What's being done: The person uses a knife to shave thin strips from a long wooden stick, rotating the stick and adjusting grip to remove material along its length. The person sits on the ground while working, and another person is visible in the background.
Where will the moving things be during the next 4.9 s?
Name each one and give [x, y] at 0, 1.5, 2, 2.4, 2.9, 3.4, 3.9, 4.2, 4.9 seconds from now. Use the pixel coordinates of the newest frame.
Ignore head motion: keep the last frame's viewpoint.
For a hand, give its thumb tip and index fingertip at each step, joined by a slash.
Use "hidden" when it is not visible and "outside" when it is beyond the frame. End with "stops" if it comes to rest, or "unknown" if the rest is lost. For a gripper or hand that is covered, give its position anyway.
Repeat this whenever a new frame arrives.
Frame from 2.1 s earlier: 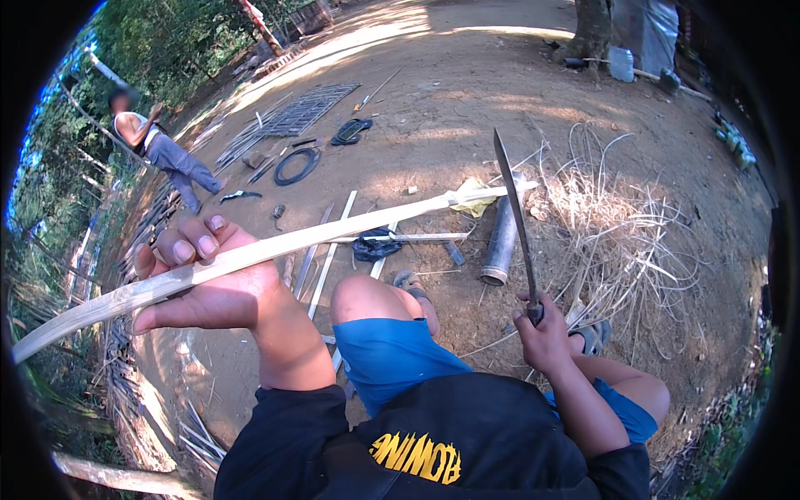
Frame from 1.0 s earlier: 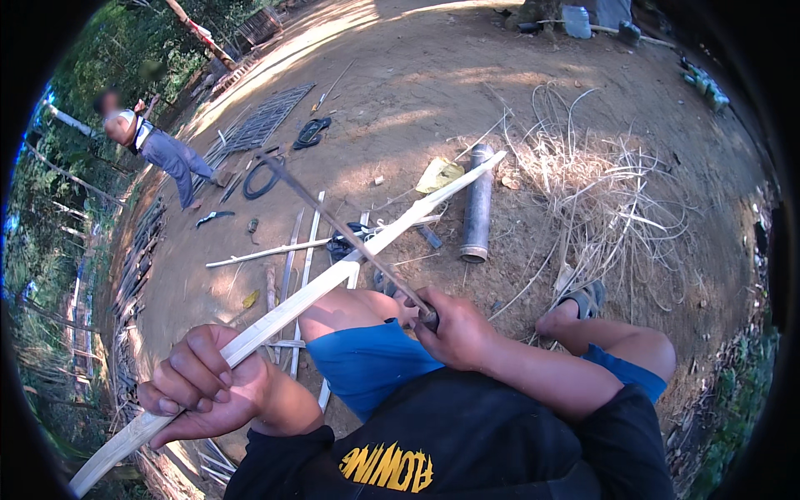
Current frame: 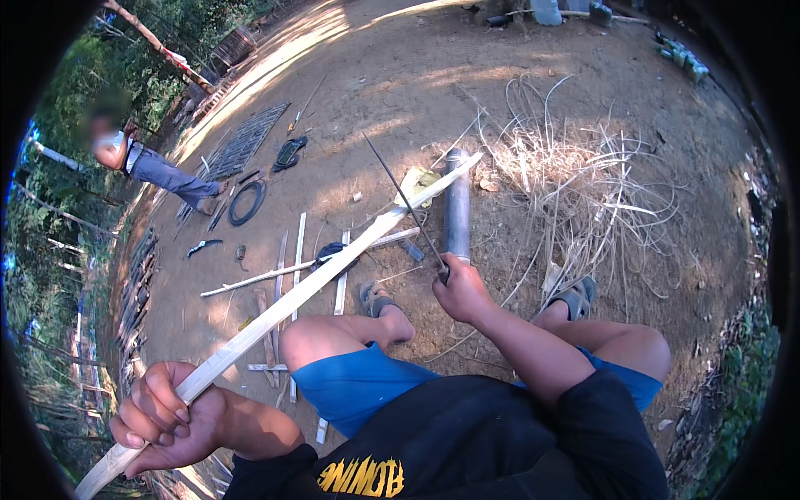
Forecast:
long pale bamboo strip: [298, 296] [326, 228] [337, 205] [337, 198] [341, 193] [300, 220] [343, 211] [348, 218] [346, 239]
machete with dark handle: [409, 207] [397, 203] [395, 189] [409, 179] [392, 177] [406, 198] [388, 213] [394, 216] [396, 230]
left hand: [133, 481]/[141, 442] [139, 343]/[193, 302] [138, 303]/[194, 274] [111, 271]/[172, 246] [103, 250]/[164, 227] [34, 208]/[66, 189] [136, 224]/[193, 217] [134, 230]/[191, 226] [115, 255]/[175, 239]
right hand: [429, 289]/[429, 271] [432, 269]/[432, 254] [436, 256]/[434, 241] [443, 232]/[441, 223] [441, 228]/[439, 216] [440, 255]/[439, 243] [438, 274]/[436, 260] [444, 273]/[440, 261] [450, 281]/[446, 269]

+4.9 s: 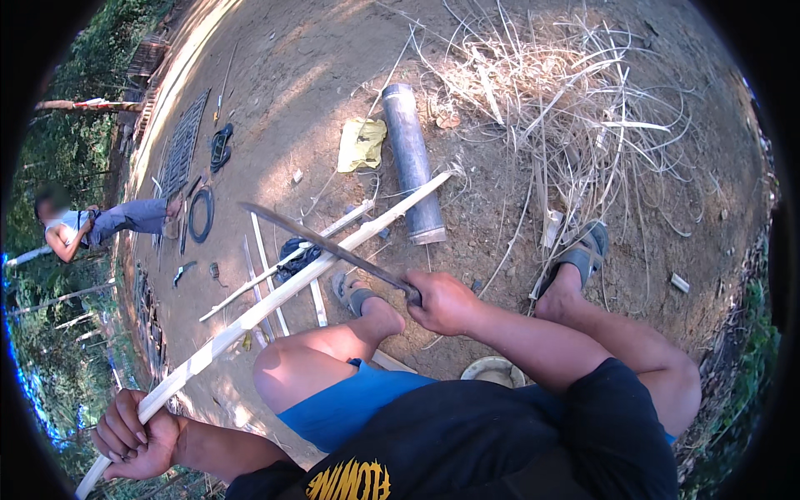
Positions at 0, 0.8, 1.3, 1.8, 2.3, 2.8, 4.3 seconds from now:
long pale bamboo strip: [269, 304] [276, 297] [280, 284] [280, 274] [272, 270] [262, 272] [262, 288]
machete with dark handle: [332, 247] [393, 218] [396, 216] [406, 224] [475, 214] [474, 201] [399, 218]
left hand: [105, 477]/[121, 454] [96, 466]/[113, 446] [93, 457]/[110, 436] [83, 440]/[98, 420] [75, 420]/[89, 395] [79, 409]/[91, 385] [99, 437]/[110, 416]
right hand: [419, 294]/[411, 276] [437, 283]/[435, 268] [450, 268]/[448, 255] [460, 259]/[457, 248] [482, 252]/[483, 245] [487, 245]/[489, 241] [440, 272]/[439, 259]

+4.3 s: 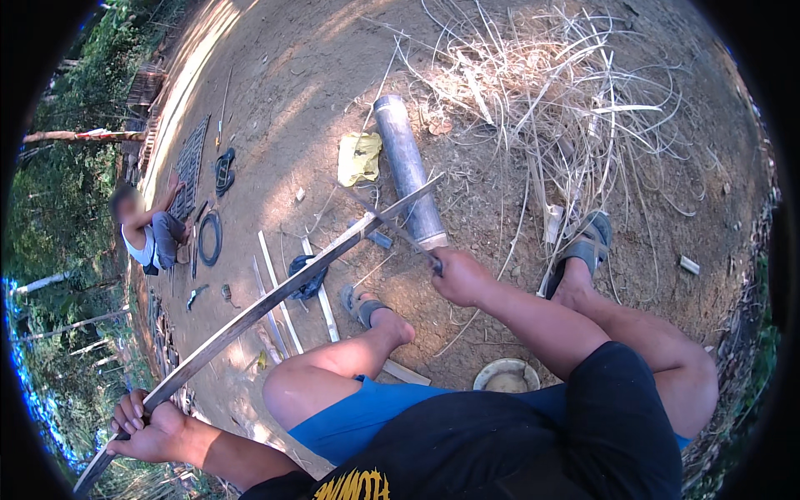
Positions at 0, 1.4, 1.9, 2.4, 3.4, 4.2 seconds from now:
long pale bamboo strip: [265, 304] [229, 351] [190, 464] [203, 496] outside [215, 496]
machete with dark handle: [395, 226] [507, 223] [485, 213] [470, 209] [426, 200] [290, 292]
left hand: [110, 449]/[121, 427] [144, 487]/[116, 441] outside outside outside outside
right hand: [441, 277]/[439, 264] [503, 262]/[510, 260] [488, 251]/[490, 254] [484, 239]/[485, 243] [460, 265]/[464, 241] [380, 361]/[376, 333]

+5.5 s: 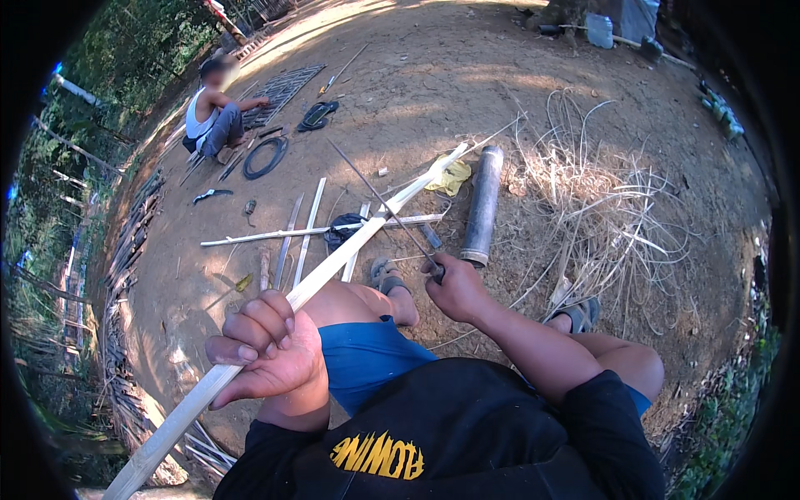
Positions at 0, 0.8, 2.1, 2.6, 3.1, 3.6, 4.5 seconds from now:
long pale bamboo strip: [319, 278] [330, 280] [285, 290] [342, 290] [341, 287] [297, 320] [303, 321]
machete with dark handle: [388, 210] [389, 205] [363, 205] [311, 254] [387, 204] [304, 273] [366, 214]
left hand: [217, 412]/[250, 357] [228, 423]/[264, 368] [211, 397]/[232, 322] [267, 444]/[288, 373] [256, 428]/[281, 361] [208, 459]/[228, 400] [222, 446]/[244, 385]
right hand: [426, 283]/[425, 269] [434, 268]/[431, 256] [420, 287]/[421, 264] [416, 296]/[414, 280] [435, 263]/[437, 251] [396, 313]/[394, 298] [426, 269]/[428, 259]

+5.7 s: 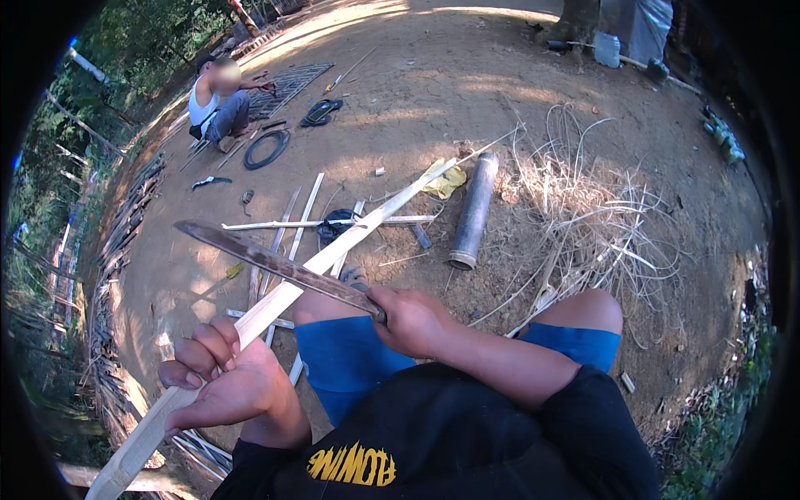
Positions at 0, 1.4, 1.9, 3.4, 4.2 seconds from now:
long pale bamboo strip: [290, 290] [307, 299] [303, 298] [294, 259] [294, 242]
machete with dark handle: [285, 269] [368, 223] [366, 228] [392, 210] [336, 210]
left hand: [166, 435]/[196, 381] [196, 452]/[219, 397] [186, 448]/[212, 395] [85, 414]/[117, 381] [62, 379]/[96, 351]
right hand: [389, 303]/[387, 290] [415, 290]/[415, 279] [408, 293]/[408, 282] [417, 261]/[416, 251] [394, 265]/[393, 258]

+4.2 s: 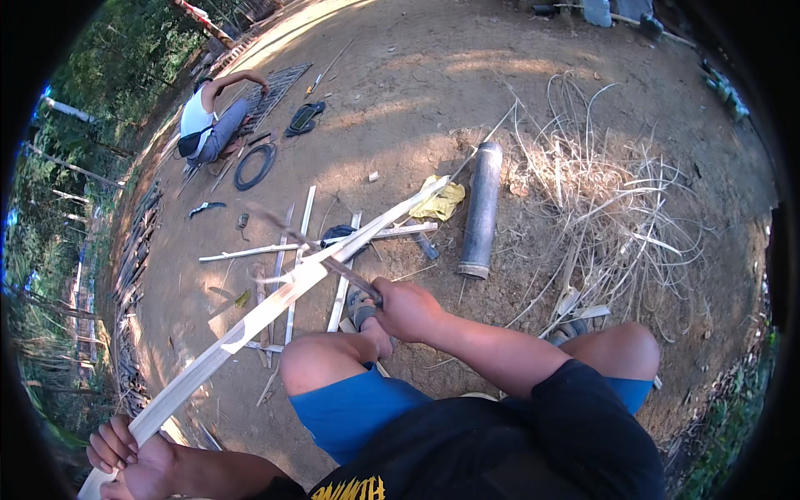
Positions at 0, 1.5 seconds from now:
long pale bamboo strip: [272, 306] [246, 300]
machete with dark handle: [316, 250] [393, 240]
left hand: [99, 489]/[116, 468] [57, 419]/[69, 383]
right hand: [391, 304]/[390, 294] [440, 282]/[440, 278]

